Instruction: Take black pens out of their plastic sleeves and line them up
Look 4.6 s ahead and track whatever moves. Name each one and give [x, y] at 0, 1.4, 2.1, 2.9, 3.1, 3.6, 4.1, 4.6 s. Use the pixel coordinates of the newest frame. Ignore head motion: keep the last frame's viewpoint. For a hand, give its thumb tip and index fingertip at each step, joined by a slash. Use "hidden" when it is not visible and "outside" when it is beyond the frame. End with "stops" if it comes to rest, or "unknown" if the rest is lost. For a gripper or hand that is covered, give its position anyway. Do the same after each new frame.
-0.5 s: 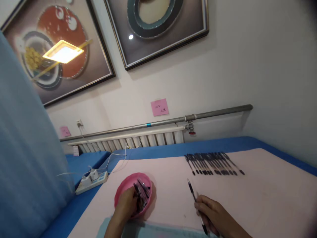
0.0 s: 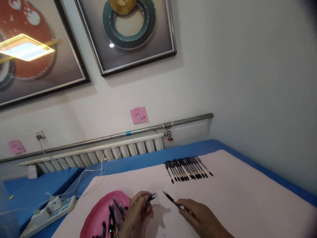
black gel pen: [178, 206] [160, 211] [163, 177] [164, 174] stops
clear pen barrel: hidden hidden hidden hidden hidden [119, 194] [147, 195] [147, 193]
black pen cap: [152, 197] [148, 198] [160, 170] hidden hidden hidden hidden hidden
left hand: [149, 193]/[151, 195] [155, 200]/[156, 200] [160, 198]/[159, 200] [110, 207]/[111, 210] [116, 209]/[117, 214] [120, 199]/[123, 203] [113, 203]/[116, 208] [109, 218]/[111, 221]
right hand: [180, 209]/[175, 207] [173, 227]/[170, 226] [162, 184]/[163, 182] [156, 201]/[158, 208] [155, 202]/[158, 208] [148, 203]/[150, 209] [145, 206]/[144, 208] [146, 202]/[145, 204]

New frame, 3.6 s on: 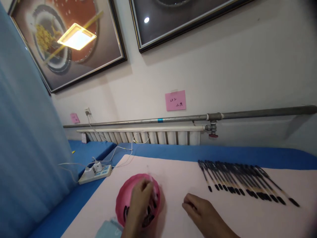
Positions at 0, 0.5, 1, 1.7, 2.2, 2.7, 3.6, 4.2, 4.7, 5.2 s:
clear pen barrel: [151, 180] [183, 193] [184, 192] [176, 201] [174, 204] [175, 207] [178, 204] [186, 196] [192, 198] [192, 199]
thin black ink refill: hidden hidden hidden [150, 180] [154, 179] [156, 180] [166, 186] [185, 188] [193, 188] [193, 189]
left hand: [152, 186]/[155, 191] [145, 186]/[147, 191] [139, 197]/[141, 199] [148, 177]/[150, 181] [156, 178]/[153, 177] [158, 178]/[154, 177] [169, 188]/[169, 188] [145, 176]/[144, 175] [133, 194]/[135, 195] [133, 198]/[135, 201]
right hand: [184, 202]/[187, 210] [181, 204]/[179, 206] [182, 201]/[181, 203] [178, 209]/[179, 214] [180, 215]/[182, 220] [181, 217]/[181, 220] [181, 215]/[179, 216] [184, 201]/[186, 207] [186, 199]/[187, 203] [188, 199]/[189, 203]

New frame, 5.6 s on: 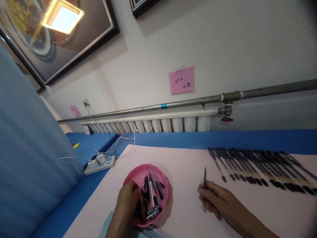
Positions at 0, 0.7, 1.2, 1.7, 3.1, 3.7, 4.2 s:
left hand: [136, 188]/[139, 190] [140, 194]/[141, 196] [137, 190]/[138, 192] [143, 196]/[148, 194] [138, 191]/[141, 187] [148, 186]/[150, 188] [149, 188]/[151, 188]

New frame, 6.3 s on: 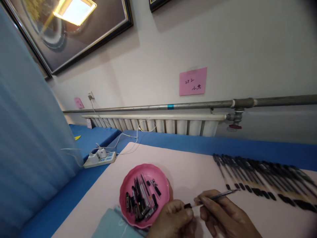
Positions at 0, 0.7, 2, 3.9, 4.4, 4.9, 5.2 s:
clear pen barrel: [212, 198] [208, 201] [212, 200] [184, 215] [186, 215] [198, 207] [210, 204]
black pen end plug: [188, 206] [189, 212] [217, 229] hidden hidden hidden [222, 230]
black pen grip section: hidden hidden hidden [171, 195] [177, 198] [189, 189] [199, 181]
left hand: [191, 202]/[192, 219] [188, 198]/[199, 222] [190, 215]/[193, 218] [172, 191]/[168, 188] [179, 199]/[177, 195] [172, 191]/[172, 186] [146, 176]/[148, 174]

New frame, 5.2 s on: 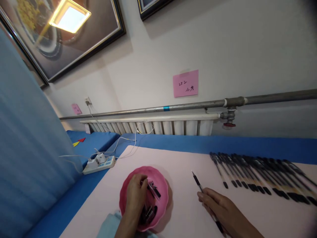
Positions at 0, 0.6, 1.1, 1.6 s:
clear pen barrel: [207, 202] [206, 207] [206, 206] [188, 219]
black pen grip section: [196, 180] [194, 182] [193, 182] [178, 203]
left hand: [145, 179]/[147, 177] [154, 185]/[156, 187] [152, 189]/[154, 189] [169, 190]/[164, 192]
right hand: [198, 190]/[206, 204] [195, 193]/[209, 207] [195, 195]/[209, 208] [183, 223]/[198, 235]

